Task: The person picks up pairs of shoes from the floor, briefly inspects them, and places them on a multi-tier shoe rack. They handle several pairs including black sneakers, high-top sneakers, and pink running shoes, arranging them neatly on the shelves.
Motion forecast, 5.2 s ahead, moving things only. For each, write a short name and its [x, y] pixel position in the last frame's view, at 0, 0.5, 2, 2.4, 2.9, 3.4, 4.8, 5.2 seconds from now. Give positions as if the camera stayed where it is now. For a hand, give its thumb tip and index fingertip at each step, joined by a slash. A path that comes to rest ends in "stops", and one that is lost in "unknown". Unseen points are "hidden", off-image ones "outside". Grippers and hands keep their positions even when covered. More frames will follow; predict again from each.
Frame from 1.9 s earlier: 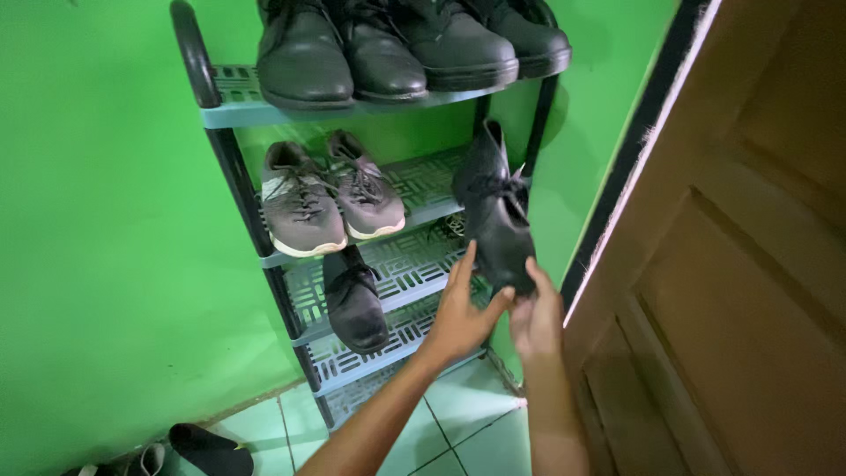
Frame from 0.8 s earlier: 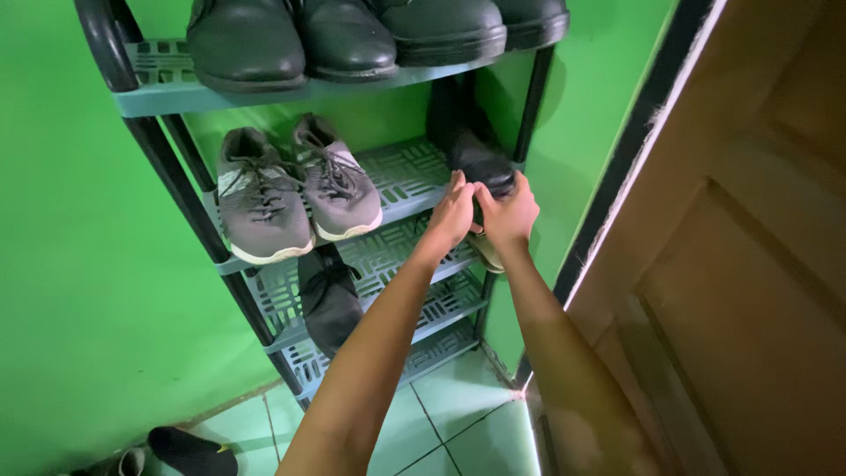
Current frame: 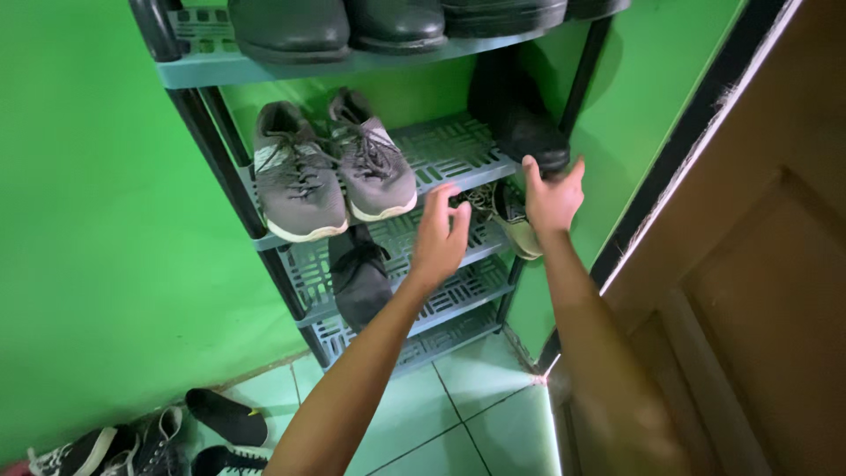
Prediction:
black leather ankle boot: [360, 278] [380, 271] [489, 274] [507, 227] [488, 164] [471, 122] [450, 127] [452, 129]
left hand: [468, 203]/[460, 184] [368, 292]/[347, 293] [473, 318]/[469, 342] [496, 285]/[502, 293] [486, 200]/[486, 229] [513, 180]/[471, 144] [499, 181]/[464, 159] [500, 182]/[465, 156]
right hand: [527, 158]/[583, 154] [408, 289]/[407, 298] [521, 321]/[507, 311] [556, 278]/[538, 268] [543, 199]/[518, 197] [537, 167]/[531, 168] [511, 159]/[546, 138] [512, 162]/[557, 149]

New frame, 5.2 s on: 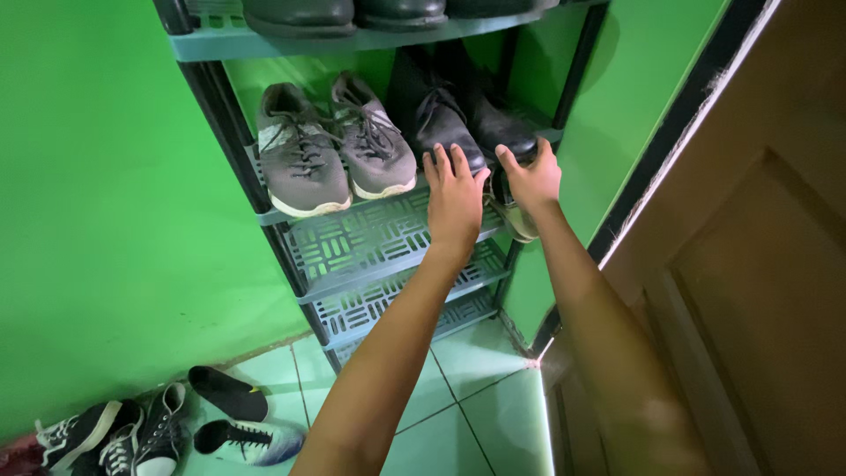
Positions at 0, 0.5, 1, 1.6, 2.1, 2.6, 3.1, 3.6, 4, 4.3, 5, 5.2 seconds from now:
left hand: [487, 172]/[452, 147] [471, 206]/[448, 172] [410, 264]/[391, 237] [367, 333]/[347, 299] [314, 410]/[292, 373] [277, 428]/[247, 391] [276, 427]/[241, 391] outside/[183, 443] outside outside outside outside
right hand: [498, 153]/[542, 139] [476, 187]/[512, 150] [428, 243]/[463, 211] [388, 323]/[416, 295] [357, 382]/[385, 346] [308, 391]/[337, 350] [297, 413]/[322, 365] [245, 448]/[260, 395] outside/[245, 421] outside/[214, 441] outside/[166, 431] outside/[179, 422]

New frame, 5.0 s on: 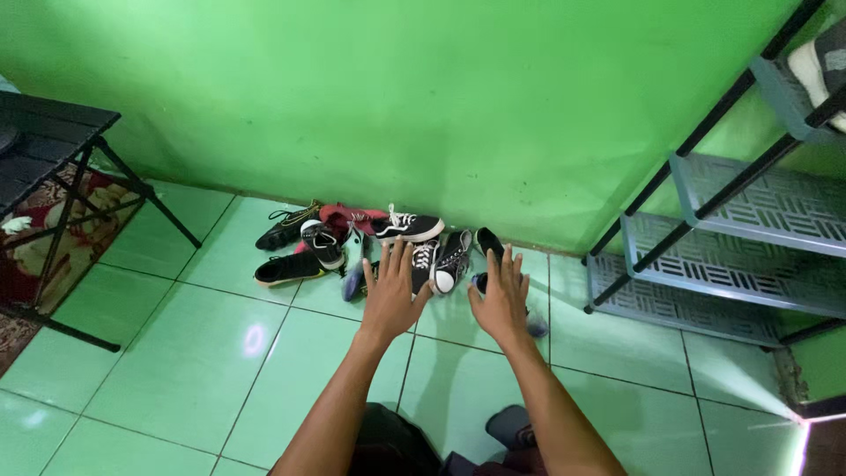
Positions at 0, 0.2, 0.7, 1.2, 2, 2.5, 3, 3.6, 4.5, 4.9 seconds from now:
left hand: [431, 284]/[405, 245] [433, 276]/[409, 238] [510, 286]/[496, 243] [526, 285]/[514, 242] [406, 270]/[375, 234] [397, 278]/[371, 243] [414, 278]/[393, 241] [411, 288]/[388, 249] [394, 296]/[385, 259] [397, 290]/[383, 261]
right hand: [470, 288]/[493, 251] [478, 287]/[502, 250] [535, 283]/[573, 256] [555, 285]/[596, 261] [472, 283]/[495, 245] [458, 278]/[480, 243] [464, 276]/[487, 241] [457, 285]/[480, 246] [443, 309]/[456, 280] [439, 306]/[447, 305]

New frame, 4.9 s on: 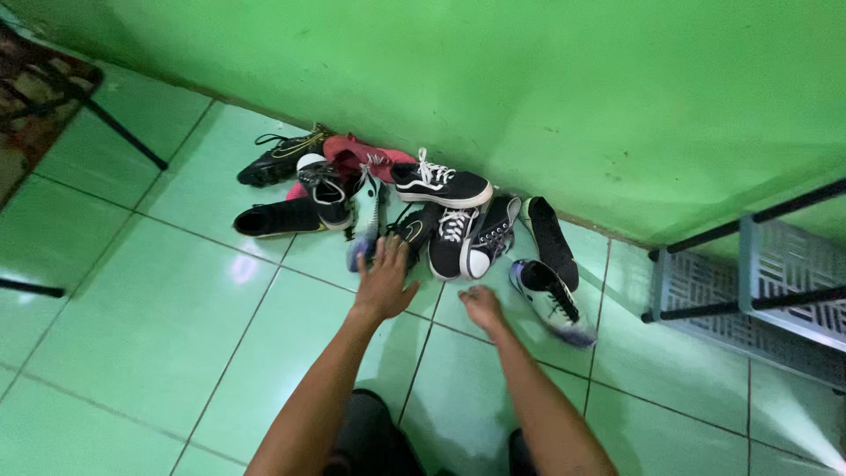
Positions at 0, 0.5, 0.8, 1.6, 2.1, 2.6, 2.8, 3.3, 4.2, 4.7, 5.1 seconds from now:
black sneaker with white stripe: [452, 238] [446, 236] [458, 222] [420, 164] [368, 169] [372, 169] [371, 168] [389, 181] [547, 306] [551, 257] [553, 259]
black sneaker with white stripe: [442, 184] [442, 184] [442, 184] [442, 184] [442, 184] [443, 174] [442, 182] [466, 201] [759, 442] [786, 413] [773, 406]
left hand: [417, 284]/[402, 241] [412, 280]/[395, 245] [422, 270]/[401, 240] [417, 232]/[412, 214] [379, 233]/[372, 224] [376, 234]/[371, 223] [375, 233]/[369, 222] [395, 235]/[389, 227] [484, 326]/[472, 283] [486, 315]/[469, 256] [490, 316]/[458, 249]
right hand: [462, 293]/[469, 290] [452, 267]/[450, 276] [464, 248]/[456, 254] [438, 242]/[432, 237] [473, 207]/[465, 215] [483, 181]/[481, 191] [476, 194]/[473, 193] [499, 241]/[492, 236] [617, 337]/[596, 300] [609, 332]/[602, 286] [613, 329]/[603, 284]

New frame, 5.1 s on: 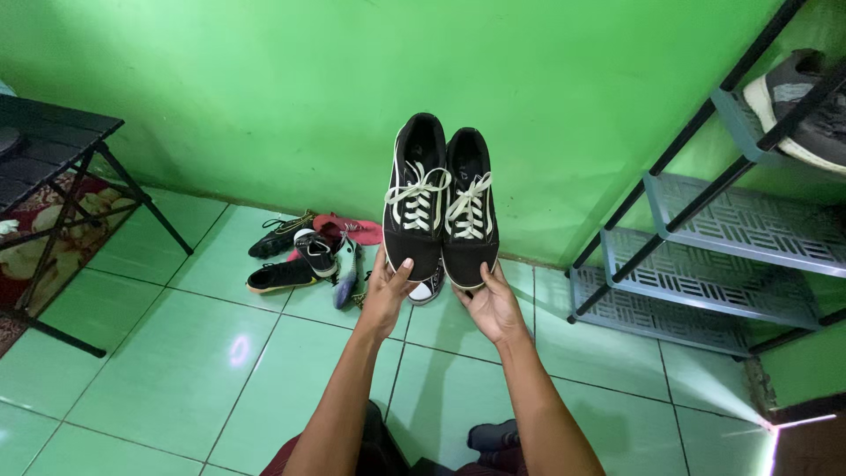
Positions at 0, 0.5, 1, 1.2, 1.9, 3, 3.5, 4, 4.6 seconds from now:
black sneaker with white stripe: [416, 198] [403, 191] [411, 193] [417, 193] [420, 194] [384, 208] [412, 222] [421, 218] [402, 217]
black sneaker with white stripe: [469, 208] [467, 204] [469, 200] [472, 196] [476, 198] [458, 202] [469, 219] [475, 216] [492, 212]
left hand: [411, 260]/[393, 233] [397, 254]/[388, 226] [398, 254]/[386, 228] [404, 256]/[395, 230] [413, 260]/[398, 228] [391, 269]/[393, 241] [436, 268]/[434, 246] [435, 252]/[434, 239] [363, 251]/[418, 236]
right hand: [485, 264]/[480, 244] [486, 262]/[482, 242] [489, 258]/[481, 243] [489, 259]/[479, 245] [487, 260]/[482, 242] [466, 271]/[458, 242] [494, 264]/[465, 254] [482, 265]/[457, 263] [526, 258]/[464, 256]

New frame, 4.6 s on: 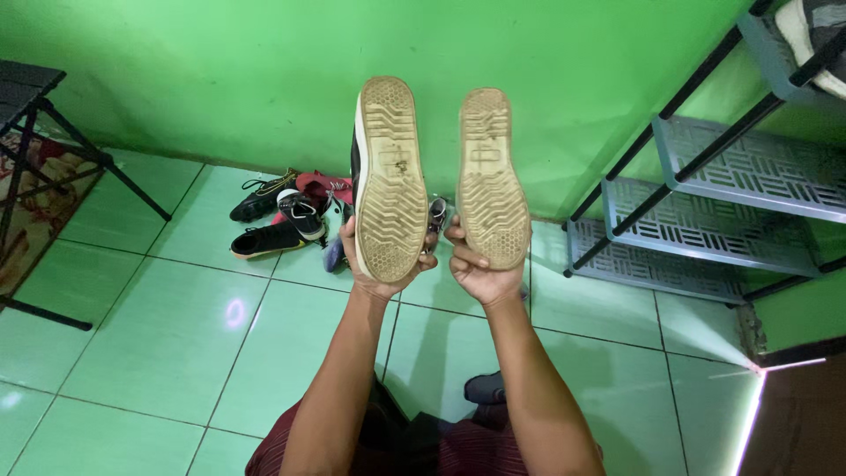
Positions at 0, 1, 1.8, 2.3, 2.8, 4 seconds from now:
black sneaker with white stripe: [389, 178] [388, 167] [461, 182] [573, 237] [655, 244] [655, 181]
black sneaker with white stripe: [492, 178] [466, 174] [512, 201] [617, 251] [715, 274] [697, 243]
left hand: [347, 218]/[407, 200] [427, 212]/[362, 183] [437, 219]/[424, 198] [542, 260]/[533, 234] [620, 264]/[609, 243] [618, 259]/[602, 263]
right hand: [525, 219]/[458, 220] [444, 234]/[485, 221] [540, 244]/[528, 236] [638, 297]/[626, 290] [726, 330]/[708, 317] [710, 289]/[698, 279]

